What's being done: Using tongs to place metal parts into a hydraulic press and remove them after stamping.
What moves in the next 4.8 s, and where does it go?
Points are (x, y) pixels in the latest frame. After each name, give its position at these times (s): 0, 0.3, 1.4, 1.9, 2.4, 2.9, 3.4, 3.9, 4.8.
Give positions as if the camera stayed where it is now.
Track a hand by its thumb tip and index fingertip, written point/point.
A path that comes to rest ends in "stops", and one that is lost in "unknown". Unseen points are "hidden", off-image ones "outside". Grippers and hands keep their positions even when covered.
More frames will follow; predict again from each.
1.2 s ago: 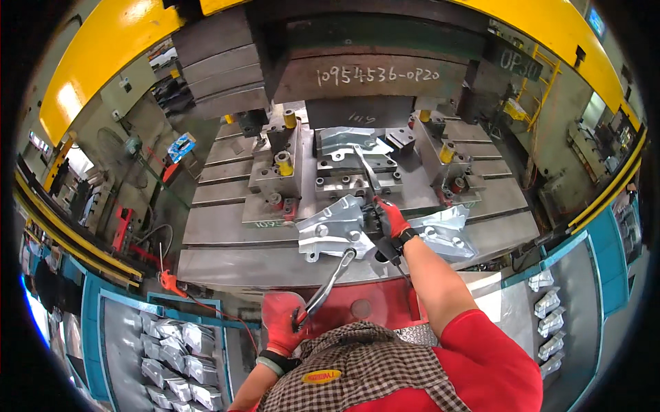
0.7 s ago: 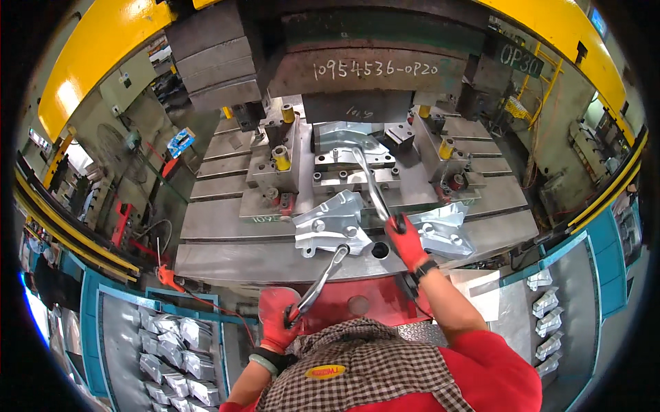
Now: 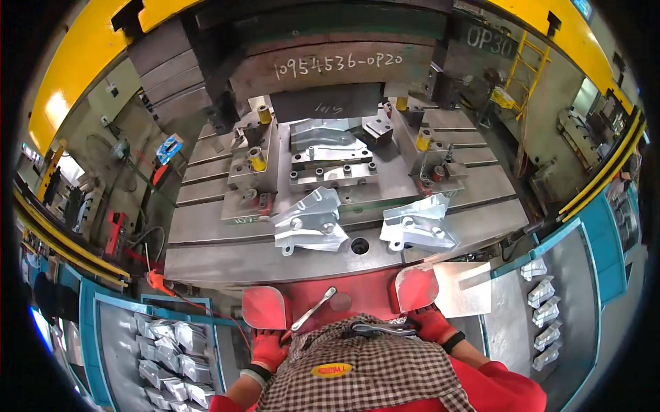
metal tongs: (311, 312) (313, 309) hidden hidden hidden (308, 249) (301, 255) (303, 264) (293, 243)
metal tongs: (382, 329) (375, 318) (362, 307) (386, 241) (377, 246) (384, 237) (388, 239) (392, 238) (378, 244)
left hand: (289, 346)/(284, 327) (288, 343)/(284, 327) (298, 297)/(295, 281) (306, 286)/(304, 270) (303, 290)/(300, 276) (294, 296)/(290, 283) (277, 298)/(274, 286) (281, 305)/(278, 293) (270, 296)/(263, 284)
right hand: (411, 327)/(405, 315) (409, 322)/(402, 314) (390, 318)/(392, 304) (399, 280)/(399, 271) (394, 282)/(396, 276) (395, 274)/(397, 269) (398, 273)/(399, 269) (401, 273)/(402, 269) (393, 279)/(393, 274)

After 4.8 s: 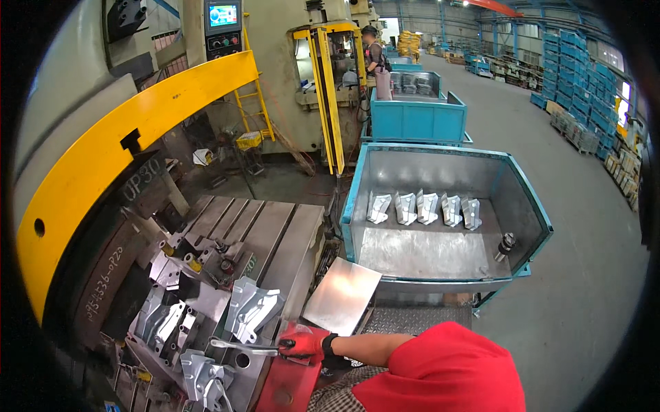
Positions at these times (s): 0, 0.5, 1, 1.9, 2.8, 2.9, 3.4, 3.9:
metal tongs: (225, 398) (219, 395) (221, 397) (239, 406) (167, 348) (164, 344) (164, 333) (189, 380)
metal tongs: (247, 348) (250, 361) (248, 357) (251, 352) (262, 347) (259, 350) (267, 344) (262, 346)
stamped sheet metal part: (155, 315) (155, 315) (155, 315) (155, 315) (155, 315) (155, 315) (157, 319) (169, 345)
left hand: outside outside outside outside (186, 375)/(186, 380) (180, 367)/(179, 373) (177, 355)/(176, 359) outside
right hand: (282, 354)/(282, 350) (284, 358)/(287, 360) (286, 358)/(287, 359) (286, 351)/(287, 351) (290, 345)/(292, 344) (288, 346)/(292, 349) (294, 344)/(301, 348) (291, 346)/(297, 337)

